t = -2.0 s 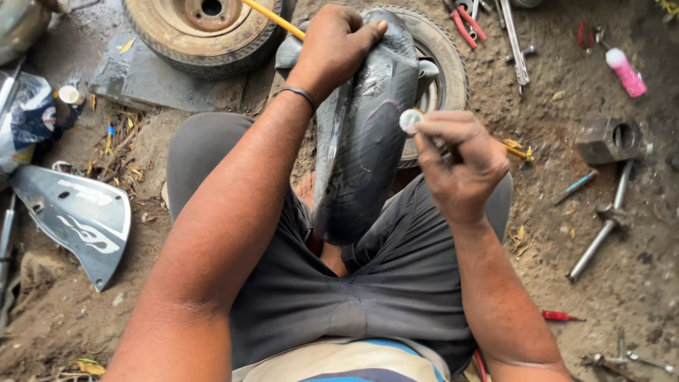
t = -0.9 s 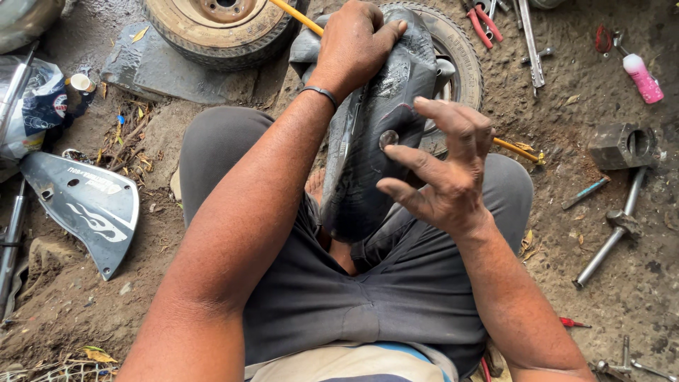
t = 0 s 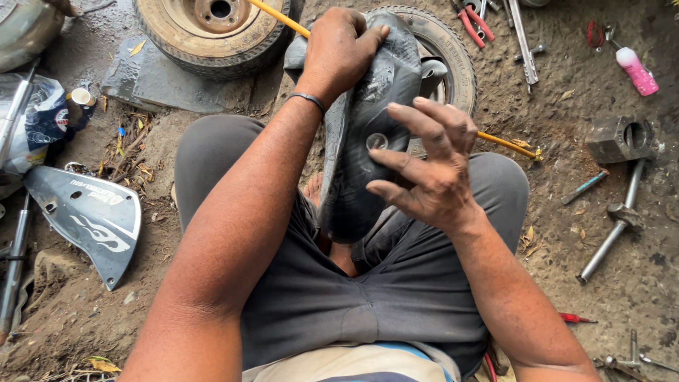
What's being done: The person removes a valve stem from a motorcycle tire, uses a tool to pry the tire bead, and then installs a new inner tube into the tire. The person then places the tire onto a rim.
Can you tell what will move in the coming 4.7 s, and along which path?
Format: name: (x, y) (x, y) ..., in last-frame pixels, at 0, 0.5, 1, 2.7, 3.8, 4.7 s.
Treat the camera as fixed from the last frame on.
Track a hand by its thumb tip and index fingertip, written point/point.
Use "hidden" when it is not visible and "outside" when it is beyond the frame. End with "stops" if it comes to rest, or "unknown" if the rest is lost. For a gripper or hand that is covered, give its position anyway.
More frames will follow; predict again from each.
black inner tube with blue stripe: (366, 127) (365, 133) (390, 134) hidden (384, 71) (405, 82)
left hand: (386, 27)/(362, 45) (377, 34)/(354, 51) (401, 139)/(360, 135) unknown
right hand: (364, 187)/(376, 154) (418, 128)/(418, 133) (436, 105)/(435, 135) (469, 342)/(477, 343) (468, 168)/(485, 142) (429, 93)/(422, 64)

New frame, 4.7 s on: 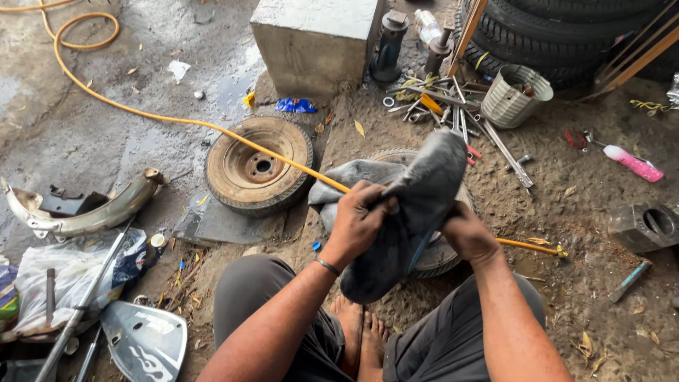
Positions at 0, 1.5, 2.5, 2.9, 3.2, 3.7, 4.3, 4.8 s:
black inner tube with blue stripe: (408, 218) (405, 226) (389, 211) (387, 218) (376, 217) (376, 226) stops
hammer with wooden handle: hidden (391, 226) (366, 229) (372, 222) (356, 219) (355, 226) stops
metal tire lever with reddish handle: hidden hidden (523, 333) (524, 231) (388, 247) (379, 249) (410, 254) (386, 243)
left hand: (393, 201)/(392, 196) (387, 246)/(382, 210) (380, 234)/(365, 215) (384, 232)/(371, 208) (368, 228)/(354, 205) (365, 228)/(358, 210) (366, 228)/(359, 209) (368, 234)/(357, 210)
right hand: (432, 222)/(424, 199) (492, 194)/(488, 193) (513, 321)/(498, 329) (492, 289)/(481, 288) (407, 288)/(406, 281) (419, 284)/(409, 281) (411, 285)/(404, 287) (394, 286)/(391, 284)

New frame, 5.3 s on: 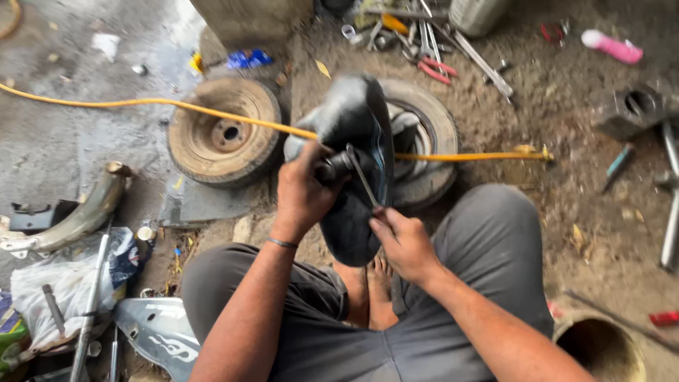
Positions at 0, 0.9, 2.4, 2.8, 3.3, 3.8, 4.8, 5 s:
metal tire lever with reddish handle: (364, 180) (429, 215) (386, 174) (388, 184) (422, 184) (462, 184) (486, 199) (425, 224)
right hand: (386, 219)/(384, 217) (406, 214)/(395, 216) (403, 221)/(396, 224) (425, 214)/(407, 223) (414, 222)/(401, 223) (409, 223)/(401, 226) (413, 230)/(396, 228) (409, 229)/(393, 234)

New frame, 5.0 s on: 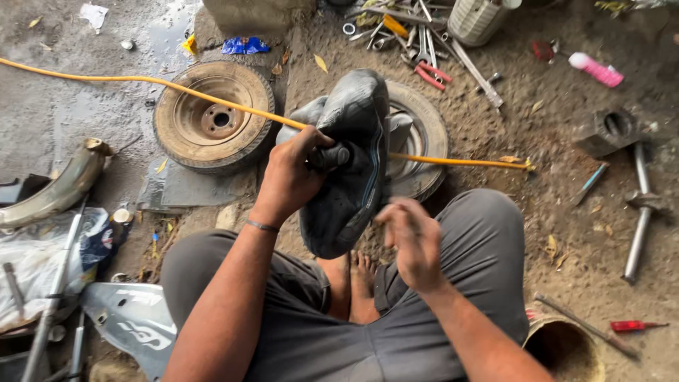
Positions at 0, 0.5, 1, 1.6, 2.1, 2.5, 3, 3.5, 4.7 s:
metal tire lever with reddish handle: (408, 218) (382, 183) (381, 181) (377, 207) (378, 204) (376, 185) (396, 225) (403, 228) (376, 181)
left hand: (334, 159)/(326, 144) (335, 166)/(324, 145) (336, 170)/(321, 145) (335, 168)/(320, 148) (336, 172)/(322, 148) (335, 170)/(327, 150) (333, 166)/(329, 148) (339, 173)/(328, 145) (339, 170)/(338, 147)
right hand: (393, 221)/(377, 226) (390, 217)/(376, 225) (389, 219)/(378, 224) (398, 224)/(390, 238) (398, 230)/(389, 240) (379, 225)/(373, 229) (382, 228)/(371, 231) (380, 227)/(370, 231) (378, 221)/(376, 229)

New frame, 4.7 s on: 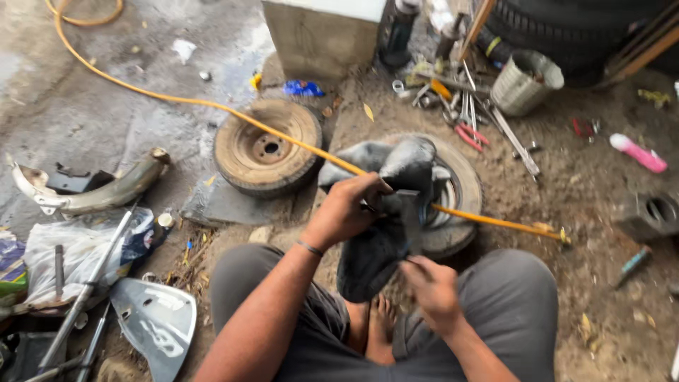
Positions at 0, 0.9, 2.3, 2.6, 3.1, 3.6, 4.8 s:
black inner tube with blue stripe: (387, 218) (388, 222) (383, 219) (394, 215) (422, 236) (415, 225) (382, 214)
hammer with wooden handle: (380, 202) (383, 199) (387, 193) (381, 198) (388, 224) (608, 297) hidden
metal tire lever with reddish handle: (412, 228) (416, 238) (449, 261) (425, 226) (450, 207) (570, 359) hidden
left hand: (383, 212)/(387, 191) (385, 210)/(385, 186) (391, 211)/(384, 182) (379, 216)/(380, 188) (379, 234)/(389, 211) (370, 219)/(380, 194) (355, 186)/(345, 201)
right hand: (409, 266)/(406, 274) (440, 269)/(421, 275) (423, 255)/(418, 267) (410, 245)/(412, 257) (439, 222)/(431, 220) (646, 318)/(648, 326) (499, 262)/(505, 258)

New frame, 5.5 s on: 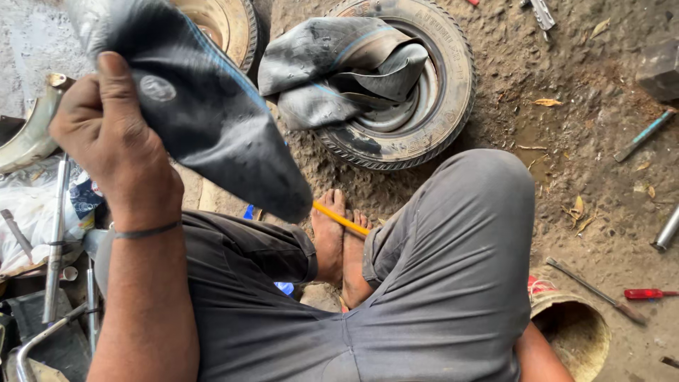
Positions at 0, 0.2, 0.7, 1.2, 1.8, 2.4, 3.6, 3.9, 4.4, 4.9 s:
black inner tube with blue stripe: (196, 106) (222, 114) (226, 125) (267, 137) (296, 152) stops
small round repair patch: (157, 88) (178, 89) (193, 105) hidden hidden hidden hidden hidden hidden hidden
crumpled gray inner tube: (339, 69) (339, 69) (330, 64) (401, 4) (466, 196) (433, 214) (410, 132) (358, 136) (333, 81) (357, 109)
yellow air hose: (337, 218) (175, 70) stops
left hand: (112, 63)/(126, 130) (143, 60)/(161, 105) (160, 71)/(175, 111) (275, 107)/(258, 118) (386, 122)/(387, 93) (416, 53)/(420, 74) (391, 74)/(407, 59) (299, 4)/outside outside (271, 24)/(318, 12)
right hand: (475, 176)/(483, 162) (504, 170)/(509, 162) (316, 90)/(331, 59) outside (542, 107)/(497, 58) (486, 134)/(471, 84) (514, 36)/(498, 5) (443, 82)/(432, 64) (465, 100)/(467, 72) (424, 156)/(407, 67)

